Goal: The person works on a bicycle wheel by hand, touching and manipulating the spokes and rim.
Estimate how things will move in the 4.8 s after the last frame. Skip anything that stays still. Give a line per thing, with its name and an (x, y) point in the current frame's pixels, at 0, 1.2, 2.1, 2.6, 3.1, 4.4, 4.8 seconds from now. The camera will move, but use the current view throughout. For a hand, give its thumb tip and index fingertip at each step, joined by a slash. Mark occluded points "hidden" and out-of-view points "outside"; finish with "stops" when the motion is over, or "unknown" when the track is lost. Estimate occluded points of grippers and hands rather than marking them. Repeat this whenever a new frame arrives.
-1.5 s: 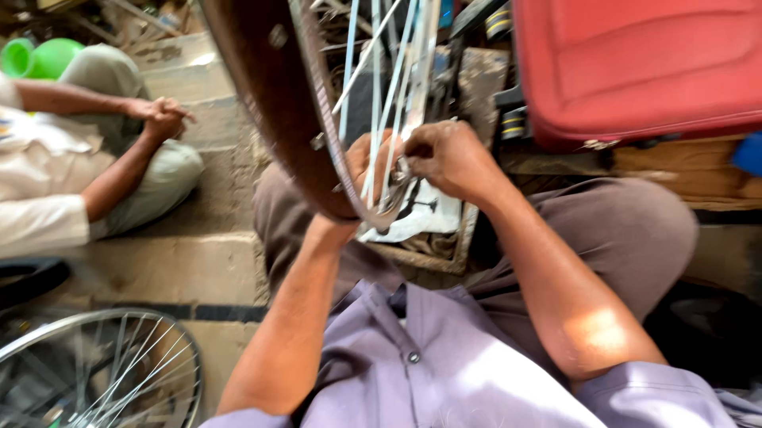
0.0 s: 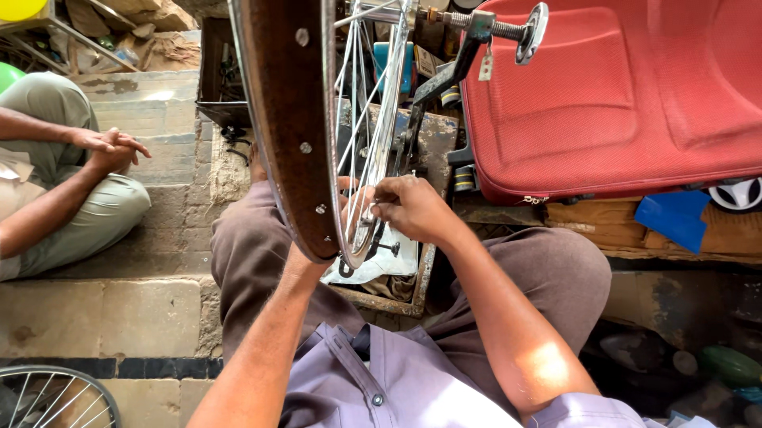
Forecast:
spoked bicycle wheel with rusty brown rim bed: (324, 113) (319, 127) (312, 167) (298, 164) (282, 153) (273, 143) (263, 147)
small metal spoke wrench: (369, 215) (372, 215) (367, 228) (367, 234) (363, 229) (374, 192) (366, 215)
left hand: (361, 201)/(354, 186) (355, 194)/(361, 194) (363, 203)/(365, 204) (371, 217)/(358, 222) (363, 214)/(336, 223) (360, 190)/(356, 173) (356, 190)/(365, 207)
right hand: (377, 211)/(376, 200) (377, 212)/(377, 205) (366, 226)/(363, 214) (374, 244)/(365, 203) (366, 240)/(365, 201) (379, 197)/(373, 178) (363, 213)/(368, 201)

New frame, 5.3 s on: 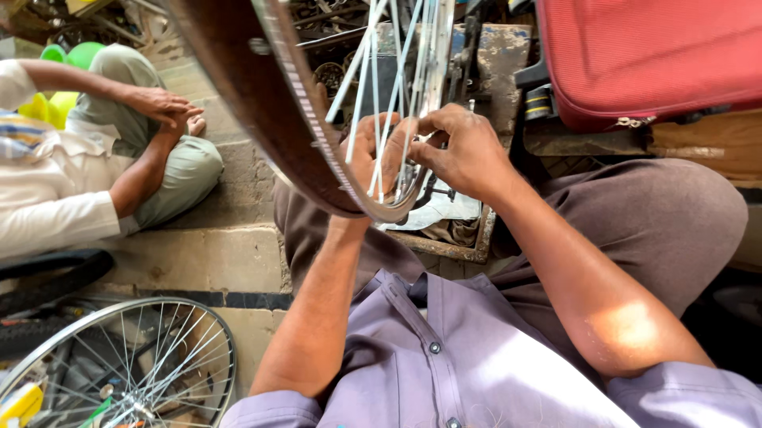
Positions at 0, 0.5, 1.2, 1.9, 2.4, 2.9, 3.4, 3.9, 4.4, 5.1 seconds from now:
spoked bicycle wheel with rusty brown rim bed: (321, 95) (336, 99) (377, 93) (355, 91) (355, 91) (411, 74) (483, 3) (462, 9) (453, 13) (451, 22)
small metal spoke wrench: (413, 145) (415, 159) (420, 164) (408, 163) (432, 128) hidden hidden hidden hidden hidden
left hand: (403, 124)/(396, 121) (401, 126)/(401, 127) (401, 154)/(394, 125) (401, 134)/(395, 126) (389, 151)/(397, 132) (414, 150)/(412, 133) (416, 145)/(410, 124) (410, 141)/(406, 134) (403, 140)/(398, 127) (404, 146)/(406, 134)
right hand: (412, 152)/(423, 130) (424, 156)/(408, 141) (424, 164)/(421, 155) (411, 165)/(398, 149) (446, 127)/(437, 114) (431, 163)/(421, 155) (438, 147)/(434, 135) (437, 161)/(431, 140) (422, 150)/(419, 138) (429, 169)/(420, 141)

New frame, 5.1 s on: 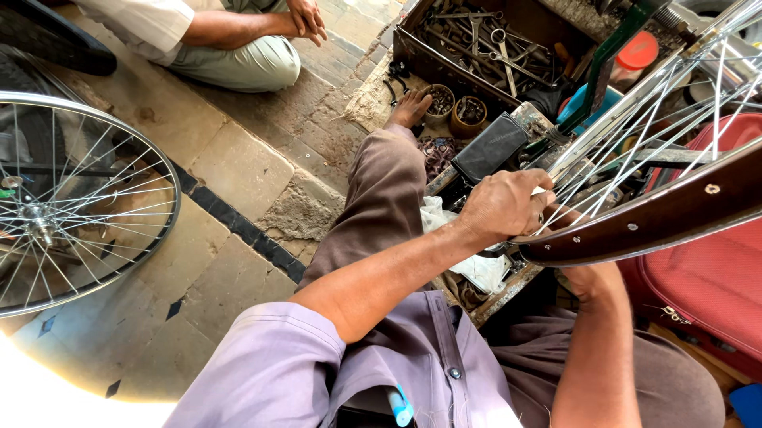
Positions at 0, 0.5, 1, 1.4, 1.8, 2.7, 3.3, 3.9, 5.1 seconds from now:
spoked bicycle wheel with rusty brown rim bed: (667, 155) (658, 149) (673, 164) (609, 169) (591, 166) (617, 161) (701, 139) (708, 138) (629, 189)
left hand: (552, 200)/(547, 192) (551, 217)/(535, 210) (553, 196)/(537, 187) (586, 207)/(583, 185) (552, 214)/(541, 211) (560, 205)/(547, 191) (571, 202)/(547, 188) (697, 26)/outside (629, 123)/(622, 83)
right hand: (536, 229)/(535, 203) (542, 224)/(547, 222) (540, 221)/(539, 212) (565, 213)/(562, 203) (547, 218)/(544, 209) (546, 229)/(551, 223) (553, 220)/(558, 211) (533, 239)/(531, 229) (541, 226)/(539, 226)

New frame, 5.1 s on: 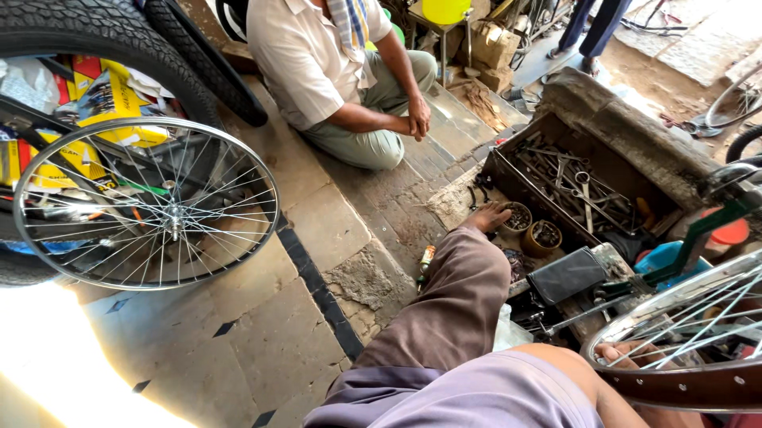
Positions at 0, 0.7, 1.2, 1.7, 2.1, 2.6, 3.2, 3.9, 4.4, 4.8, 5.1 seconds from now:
spoked bicycle wheel with rusty brown rim bed: (697, 333) (743, 299) (744, 305) outside outside outside outside (649, 288) (652, 285) (739, 312) outside
small metal spoke wrench: hidden hidden (587, 338) (595, 340) hidden hidden hidden (620, 333) (612, 335) hidden hidden
left hand: (718, 267)/(711, 237) (721, 76)/(686, 63) unknown
right hand: (602, 342)/(599, 342) (602, 341)/(602, 342) (597, 333)/(598, 332) (601, 339)/(605, 322) (612, 352)/(609, 338) (611, 344)/(608, 334) (622, 340)/(618, 336) (622, 327)/(625, 321) (611, 338)/(621, 328) (607, 349)/(608, 339) (615, 349)/(620, 341)

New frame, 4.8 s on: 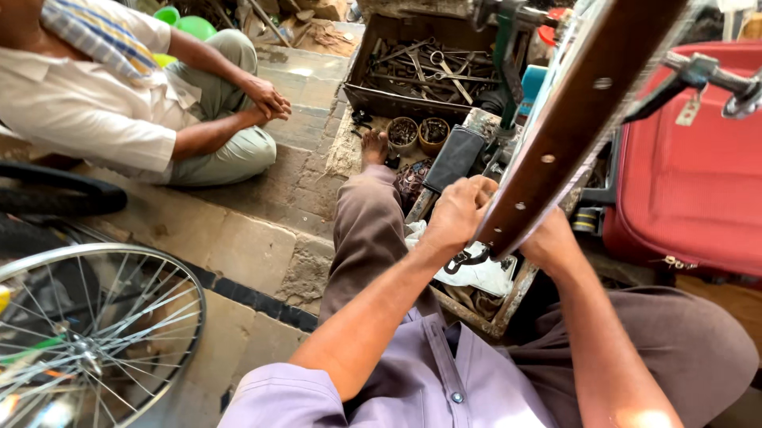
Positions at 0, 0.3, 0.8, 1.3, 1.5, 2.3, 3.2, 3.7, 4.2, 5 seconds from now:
spoked bicycle wheel with rusty brown rim bed: (577, 119) (605, 89) (606, 81) (593, 94) (598, 96) (591, 106) (588, 99) (583, 110) (584, 114) (579, 117)
left hand: (500, 199)/(495, 187) (500, 199)/(492, 185) (506, 190)/(495, 185) (501, 191)/(494, 194) (500, 208)/(498, 204) (491, 192)/(490, 185) (507, 194)/(504, 202) (509, 196)/(495, 190) (509, 195)/(493, 186) (508, 197)/(493, 178)
right hand: (505, 222)/(503, 211) (514, 215)/(515, 204) (524, 201)/(535, 200) (501, 223)/(495, 206) (508, 220)/(517, 213) (497, 227)/(499, 209) (500, 225)/(497, 216) (503, 214)/(502, 216) (502, 211)/(498, 208) (507, 218)/(504, 206)

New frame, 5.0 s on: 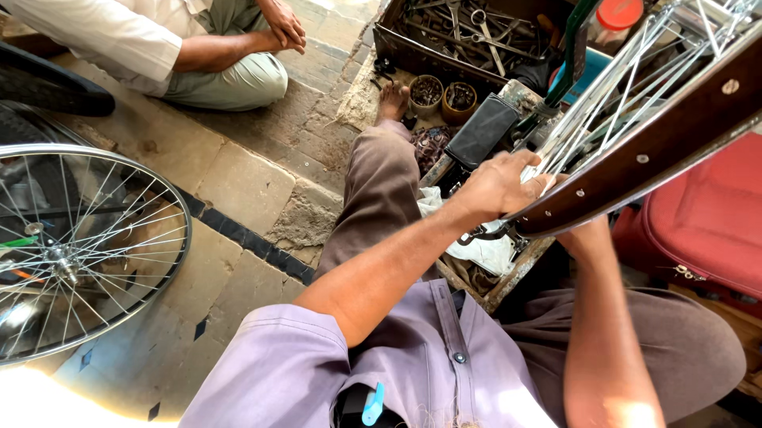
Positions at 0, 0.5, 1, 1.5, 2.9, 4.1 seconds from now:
spoked bicycle wheel with rusty brown rim bed: (649, 107) (651, 129) (629, 135) (595, 144) (542, 136) (644, 103)
left hand: (551, 179)/(535, 157) (544, 179)/(535, 158) (544, 185)/(534, 160) (542, 193)/(536, 170) (526, 185)/(529, 166) (536, 192)/(527, 177)

